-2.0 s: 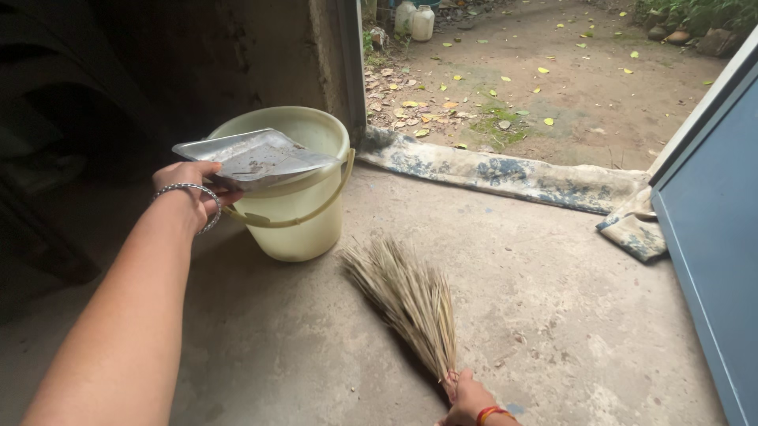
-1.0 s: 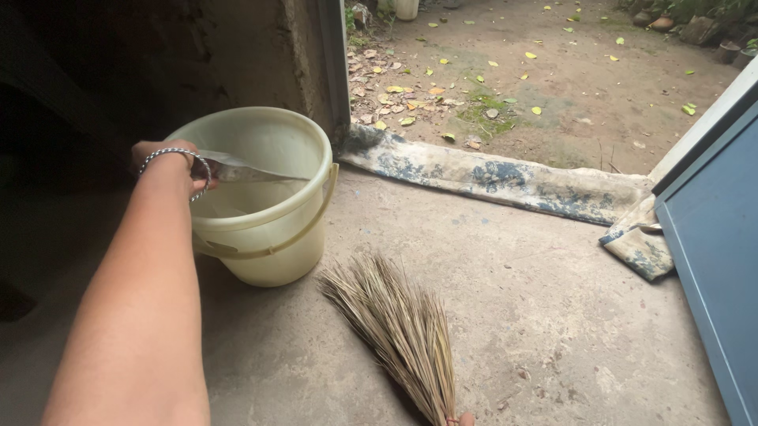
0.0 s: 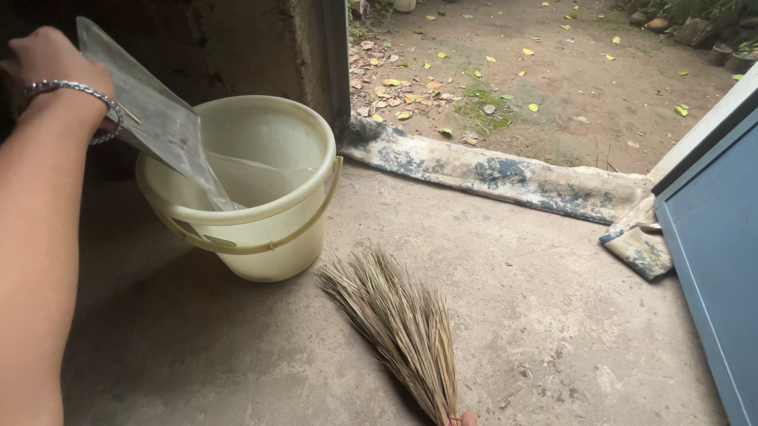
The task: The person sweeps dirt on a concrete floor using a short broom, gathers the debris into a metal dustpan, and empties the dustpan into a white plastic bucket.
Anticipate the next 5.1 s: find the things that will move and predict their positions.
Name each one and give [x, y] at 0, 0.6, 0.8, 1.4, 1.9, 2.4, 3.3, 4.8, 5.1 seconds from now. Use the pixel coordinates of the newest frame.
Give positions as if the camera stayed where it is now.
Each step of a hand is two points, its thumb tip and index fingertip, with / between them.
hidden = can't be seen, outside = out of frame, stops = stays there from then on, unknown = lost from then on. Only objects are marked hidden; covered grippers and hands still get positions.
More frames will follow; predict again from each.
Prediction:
metal dustpan: [156, 118] [206, 116] [219, 95] [137, 82] [97, 263] [213, 371] outside outside outside
short straw broom: [415, 357] [427, 354] [428, 352] [424, 353] [433, 390] [428, 370] outside [500, 419] [547, 353]
left hand: [91, 60]/[47, 50] [162, 73]/[142, 67] [191, 77]/[170, 65] [55, 90]/[52, 89] [53, 346]/[62, 356] outside outside outside outside
right hand: [457, 387]/[454, 399] [463, 385]/[456, 399] [466, 384]/[457, 399] [466, 395]/[461, 405] outside outside/[451, 400] outside outside [522, 408]/[540, 372]

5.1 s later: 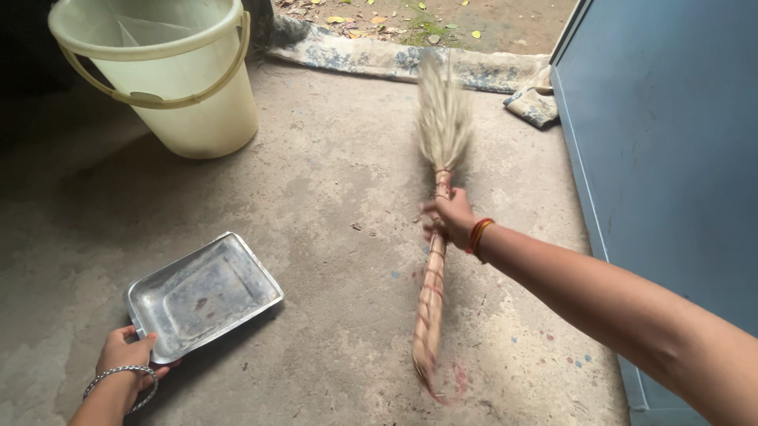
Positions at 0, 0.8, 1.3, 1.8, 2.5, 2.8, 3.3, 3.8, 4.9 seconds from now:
metal dustpan: [204, 297] [212, 295] [214, 293] [212, 292] [155, 275] [84, 272] [45, 261] [38, 256] [108, 235]
short straw broom: [443, 172] [425, 142] [367, 191] [378, 135] [328, 154] [294, 200] [309, 170] [300, 212] [337, 361]
left hand: [152, 335]/[136, 332] [160, 334]/[150, 336] [164, 334]/[153, 337] [166, 335]/[153, 336] [116, 343]/[107, 340] [62, 349]/[47, 354] [44, 342]/[38, 346] [24, 338]/[2, 343] [66, 308]/[50, 312]
right hand: [423, 212]/[441, 193] [438, 185]/[442, 170] [449, 207]/[431, 193] [406, 169]/[413, 169] [381, 186]/[384, 186] [361, 207]/[345, 200] [357, 190]/[344, 182] [370, 188]/[347, 190] [406, 373]/[429, 370]

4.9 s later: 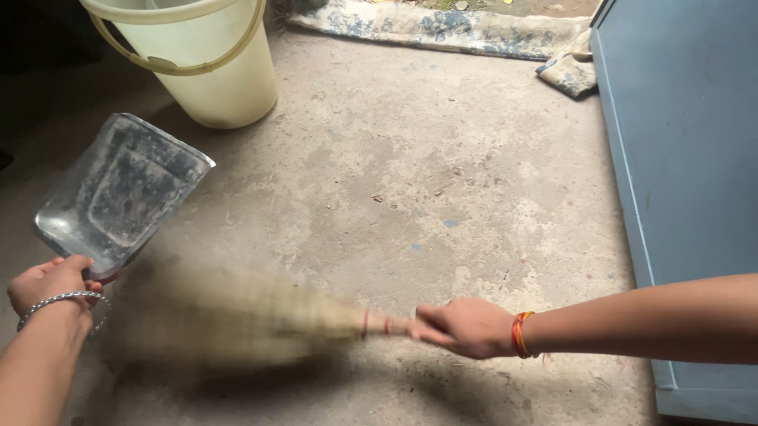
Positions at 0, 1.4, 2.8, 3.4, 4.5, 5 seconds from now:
metal dustpan: [124, 193] [112, 205] [226, 262] [218, 265] [174, 298] [187, 293]
short straw broom: [349, 321] [390, 300] [358, 273] [402, 223] [309, 274] [342, 284]
left hand: [86, 261]/[71, 264] [74, 271]/[54, 272] [188, 294]/[177, 287] [167, 307]/[154, 296] [143, 325]/[133, 317] [125, 340]/[117, 333]
right hand: [417, 333]/[440, 333] [438, 282]/[460, 261] [415, 348]/[392, 298] [424, 293]/[416, 264] [378, 344]/[351, 298] [392, 358]/[379, 320]

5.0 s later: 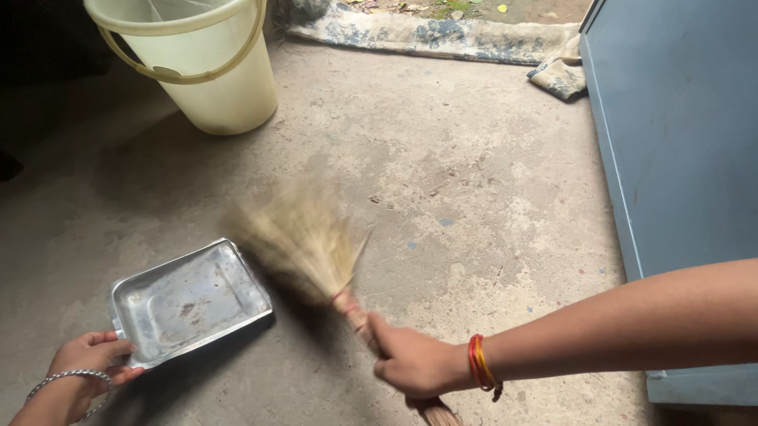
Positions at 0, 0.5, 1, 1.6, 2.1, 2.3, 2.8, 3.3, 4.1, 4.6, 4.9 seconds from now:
metal dustpan: [191, 303] [178, 313] [178, 321] [168, 328] [216, 270] [220, 252] [226, 156] [135, 19] outside outside outside
short straw broom: [336, 292] [375, 269] [324, 253] [324, 299] [342, 196] [362, 199] [366, 201] [356, 211] stops
left hand: [129, 348]/[123, 342] [116, 358]/[108, 351] [118, 368]/[110, 367] [118, 377]/[113, 380] [165, 317]/[158, 311] [169, 296]/[159, 290] [171, 193]/[161, 188] [31, 40]/[39, 44] outside outside outside
right hand: [383, 367]/[373, 329] [398, 344]/[390, 304] [376, 333]/[361, 285] [378, 361]/[357, 319] [383, 245]/[376, 210] [384, 229]/[382, 206] [369, 217]/[374, 191] [370, 242]/[375, 195] [373, 247]/[386, 193] [375, 236]/[389, 206] [375, 231]/[389, 212]

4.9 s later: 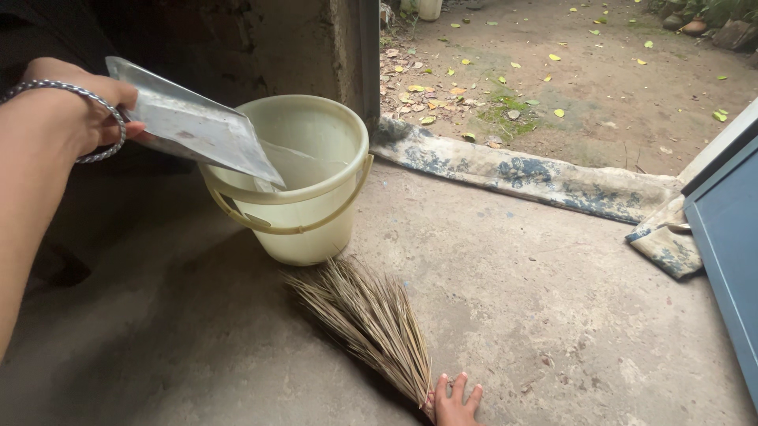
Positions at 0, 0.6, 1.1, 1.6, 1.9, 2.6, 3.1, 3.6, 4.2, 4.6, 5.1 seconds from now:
metal dustpan: [195, 124] [237, 108] [278, 87] [257, 117] [225, 147] [198, 420] outside outside outside outside outside
short straw broom: [397, 364] [397, 364] [397, 364] [397, 364] [397, 364] [425, 360] [426, 362] [426, 361] [412, 365] stops
left hand: [126, 96]/[107, 110] [191, 62]/[168, 56] [223, 59]/[212, 39] [196, 87]/[177, 71] [142, 180]/[128, 174] outside outside outside outside outside outside
right hand: [424, 403]/[441, 375] [424, 401]/[438, 374] [426, 413]/[444, 378] [434, 422]/[446, 371] outside/[447, 368] outside/[449, 388] outside/[455, 393] outside/[455, 387] outside/[448, 385] stops

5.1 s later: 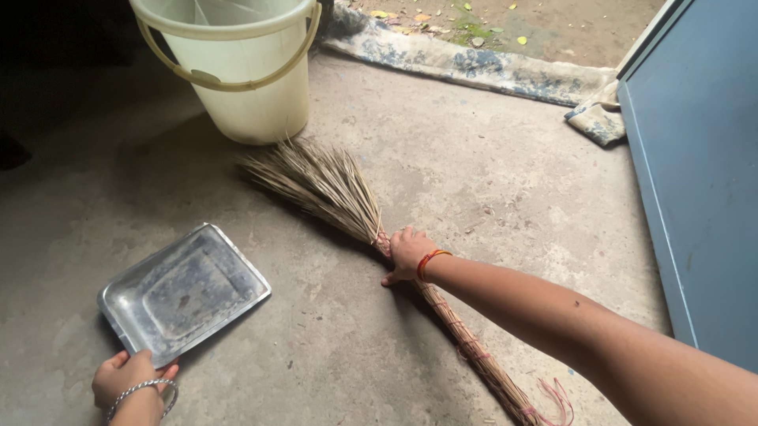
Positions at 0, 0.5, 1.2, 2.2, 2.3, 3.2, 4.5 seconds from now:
metal dustpan: [185, 295] [184, 290] [169, 301] stops
short straw broom: [375, 237] [374, 236] [367, 238] [379, 241] [379, 241] [383, 243] [373, 213]
left hand: [149, 350]/[135, 350] [137, 349]/[117, 354] [423, 258]/[467, 230] [625, 329]/[603, 323] [612, 314]/[598, 311] [513, 258]/[510, 262] [237, 315]/[230, 311]
right hand: [384, 288]/[401, 235] [383, 285]/[399, 240] [380, 289]/[398, 243] [387, 290]/[402, 244] [388, 292]/[403, 245] [392, 290]/[402, 249] [378, 237]/[383, 239]

